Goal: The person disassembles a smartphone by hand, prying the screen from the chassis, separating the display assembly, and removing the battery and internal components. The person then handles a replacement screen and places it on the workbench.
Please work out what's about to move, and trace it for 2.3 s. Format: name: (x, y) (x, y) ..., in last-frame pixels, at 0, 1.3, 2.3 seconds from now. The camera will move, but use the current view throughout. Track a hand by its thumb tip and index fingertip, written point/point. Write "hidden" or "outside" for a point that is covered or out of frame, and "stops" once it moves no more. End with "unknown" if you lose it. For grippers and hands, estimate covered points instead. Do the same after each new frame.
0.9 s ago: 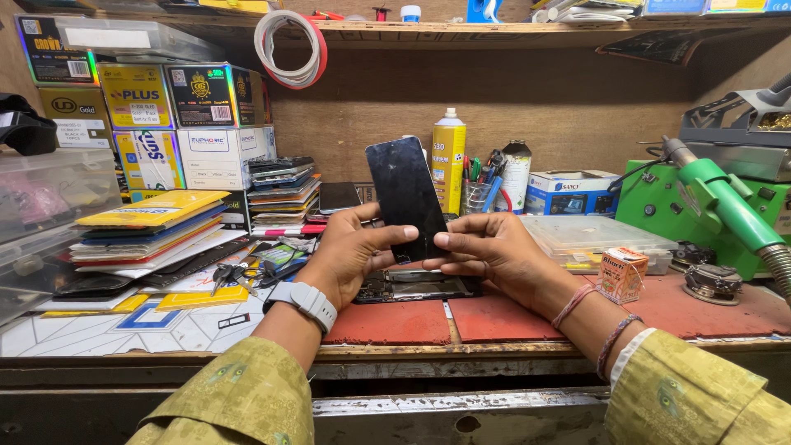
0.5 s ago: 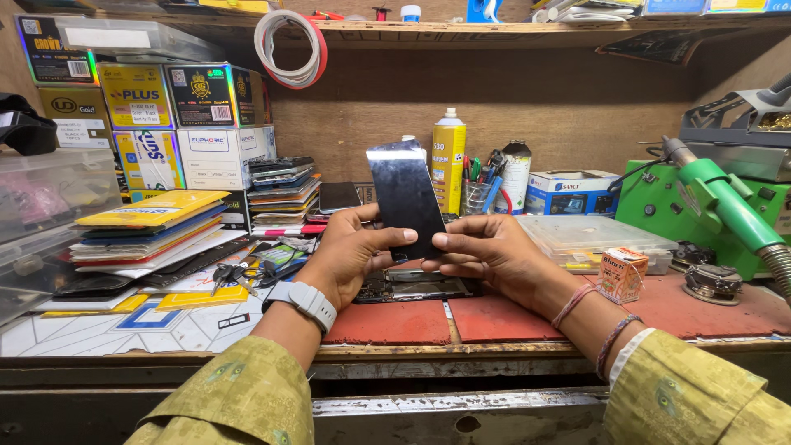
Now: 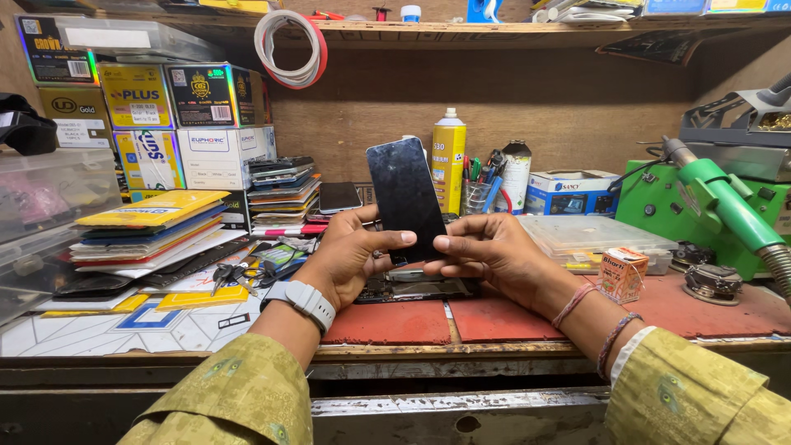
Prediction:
black smartphone display panel: (407, 198) (421, 208) (444, 201)
left hand: (411, 238)/(411, 215) (417, 226)/(417, 227) (388, 207)/(366, 191)
right hand: (445, 239)/(443, 240) (444, 233)/(447, 241) (471, 221)/(466, 208)

